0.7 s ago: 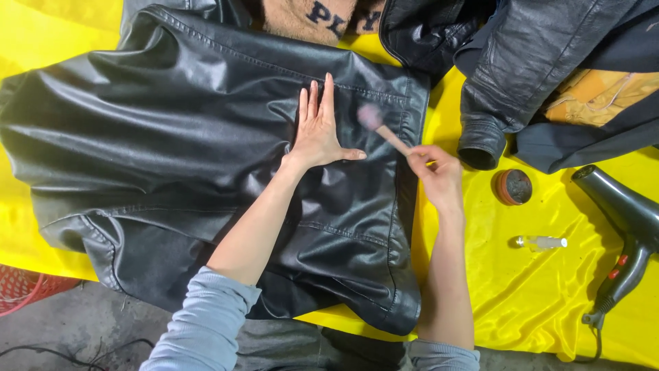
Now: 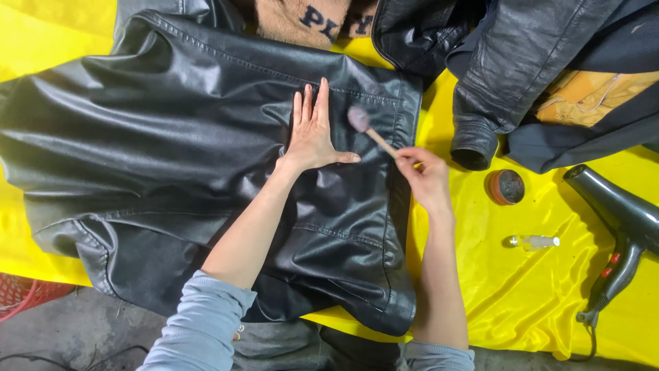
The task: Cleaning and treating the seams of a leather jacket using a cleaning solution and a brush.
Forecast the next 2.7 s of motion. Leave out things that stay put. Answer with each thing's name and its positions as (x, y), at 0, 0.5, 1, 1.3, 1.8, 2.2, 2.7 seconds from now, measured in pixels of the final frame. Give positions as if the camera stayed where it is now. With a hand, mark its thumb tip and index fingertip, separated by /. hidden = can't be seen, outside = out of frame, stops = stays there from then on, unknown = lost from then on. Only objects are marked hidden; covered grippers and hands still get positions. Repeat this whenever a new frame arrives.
wooden-handled brush with pinkish tip: (377, 138) (381, 158) (376, 118) (370, 129) (386, 125) (369, 126) (370, 130)
left hand: (358, 164)/(325, 82) (358, 161)/(328, 85) (334, 136)/(328, 89) (322, 134)/(329, 92) stops
right hand: (397, 161)/(397, 153) (407, 170)/(406, 161) (392, 150)/(389, 146) (393, 155)/(388, 151) (405, 151)/(405, 145) (393, 149)/(393, 144) (393, 152)/(394, 147)

